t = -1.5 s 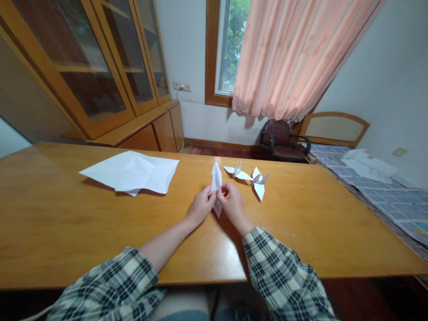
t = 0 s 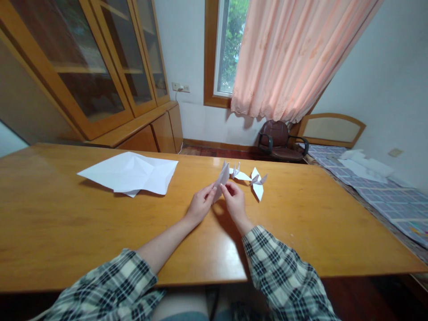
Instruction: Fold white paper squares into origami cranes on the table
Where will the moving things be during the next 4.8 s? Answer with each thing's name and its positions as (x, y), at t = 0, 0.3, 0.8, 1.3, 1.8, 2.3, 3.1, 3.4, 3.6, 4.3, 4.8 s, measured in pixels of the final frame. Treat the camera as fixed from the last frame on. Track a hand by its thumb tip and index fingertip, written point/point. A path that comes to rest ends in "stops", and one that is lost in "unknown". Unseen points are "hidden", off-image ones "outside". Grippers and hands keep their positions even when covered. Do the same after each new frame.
partly folded white paper crane: (221, 183) (220, 183) (219, 183) (219, 183) (219, 184) (219, 186) (215, 188) (216, 189) (214, 189) (211, 191) (210, 191)
left hand: (216, 190)/(219, 183) (214, 187)/(214, 184) (214, 187)/(215, 190) (216, 188)/(215, 185) (214, 186)/(212, 183) (216, 190)/(219, 194) (216, 188)/(217, 191) (216, 189)/(215, 192) (216, 188)/(214, 193) stops
right hand: (222, 185)/(220, 186) (221, 186)/(220, 187) (222, 186)/(219, 187) (221, 187)/(219, 188) (219, 189)/(222, 186) (221, 188)/(223, 189) (218, 187)/(220, 195) (218, 188)/(221, 195) (217, 190)/(220, 197) (211, 195)/(214, 204) (206, 203)/(210, 208)

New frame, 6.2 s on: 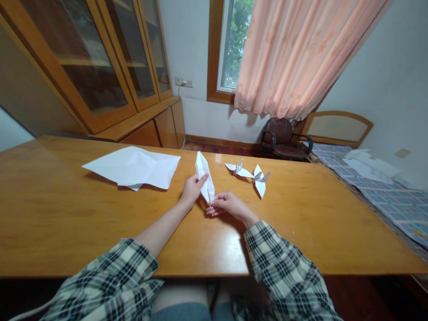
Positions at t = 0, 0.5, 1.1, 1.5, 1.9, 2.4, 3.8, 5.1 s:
partly folded white paper crane: (205, 178) (210, 184) (214, 187) (216, 184) (221, 188) (224, 192) (228, 190) (223, 184)
left hand: (209, 175)/(206, 184) (215, 180)/(211, 188) (217, 182)/(215, 190) (217, 183)/(215, 190) (221, 189)/(221, 194) (224, 193)/(224, 196) (229, 202)/(226, 203) (223, 189)/(222, 189)
right hand: (208, 204)/(212, 206) (209, 198)/(212, 201) (214, 191)/(217, 199) (216, 188)/(218, 197) (227, 179)/(227, 187) (229, 180)/(227, 184) (231, 177)/(231, 178) (229, 179)/(233, 176)

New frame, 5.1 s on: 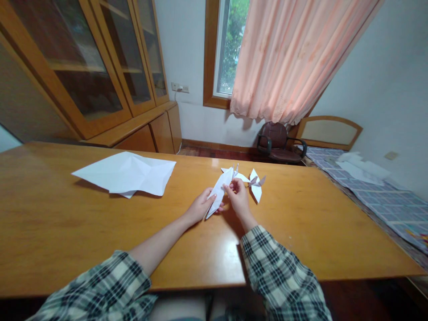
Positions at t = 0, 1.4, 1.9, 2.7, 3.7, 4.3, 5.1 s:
left hand: (219, 195)/(218, 195) (215, 191)/(220, 194) (211, 190)/(215, 191) (217, 194)/(215, 192) (221, 200)/(218, 199) (213, 189)/(216, 190) (216, 195)/(218, 189)
right hand: (225, 185)/(229, 182) (219, 195)/(213, 194) (221, 197)/(208, 194) (219, 188)/(222, 201) (222, 187)/(223, 194) (215, 199)/(209, 197) (215, 194)/(216, 198)

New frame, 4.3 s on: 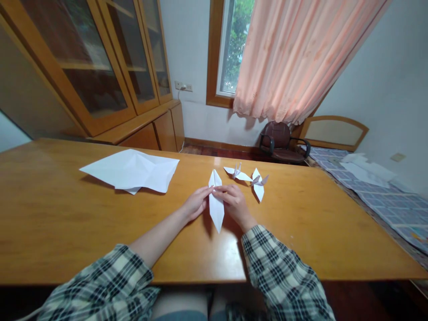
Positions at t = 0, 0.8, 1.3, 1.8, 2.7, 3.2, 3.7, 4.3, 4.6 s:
partly folded white paper crane: (215, 191) (216, 185) (217, 185) (216, 183) (222, 184) (219, 183) (221, 197) (222, 201) (217, 187)
left hand: (216, 188)/(218, 188) (219, 193)/(221, 188) (219, 193)/(221, 186) (219, 193)/(220, 185) (221, 194)/(218, 202) (219, 192)/(218, 200) (222, 197)/(218, 208) (224, 201)/(220, 209) (217, 190)/(217, 194)
right hand: (217, 197)/(212, 195) (218, 192)/(219, 196) (220, 190)/(222, 193) (220, 190)/(226, 189) (223, 187)/(222, 194) (220, 190)/(219, 201) (223, 187)/(222, 197) (228, 184)/(230, 195) (228, 184)/(223, 191)

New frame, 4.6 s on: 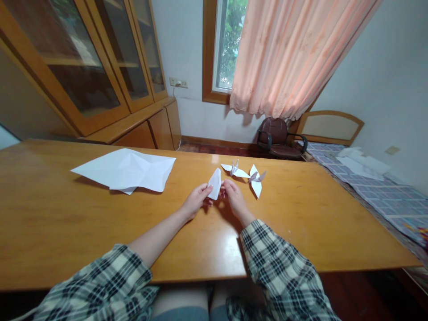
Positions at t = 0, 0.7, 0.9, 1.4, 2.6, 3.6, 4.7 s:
left hand: (215, 187)/(215, 192) (211, 183)/(208, 187) (210, 183)/(207, 187) (214, 190)/(210, 192) (211, 190)/(210, 180) (211, 189)/(212, 189) (221, 199)/(219, 200)
right hand: (226, 180)/(221, 188) (213, 191)/(213, 192) (213, 191)/(213, 191) (215, 190)/(214, 191) (220, 191)/(218, 191) (219, 190)/(220, 186) (218, 186)/(220, 194)

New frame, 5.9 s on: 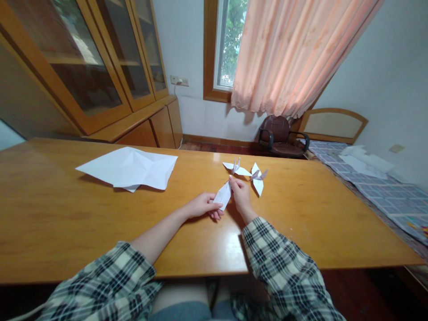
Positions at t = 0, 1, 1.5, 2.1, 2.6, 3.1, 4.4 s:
partly folded white paper crane: (223, 196) (217, 184) (216, 183) (214, 181) (213, 185) (211, 185) (218, 187)
left hand: (225, 205)/(221, 206) (219, 191)/(218, 193) (219, 191)/(217, 193) (217, 190)/(218, 189) (215, 187)/(217, 186) (211, 184)/(213, 185) (216, 188)/(216, 193)
right hand: (230, 178)/(229, 189) (222, 183)/(222, 184) (221, 185)/(222, 183) (223, 188)/(219, 189) (221, 192)/(216, 193) (221, 194)/(213, 194) (218, 186)/(223, 193)

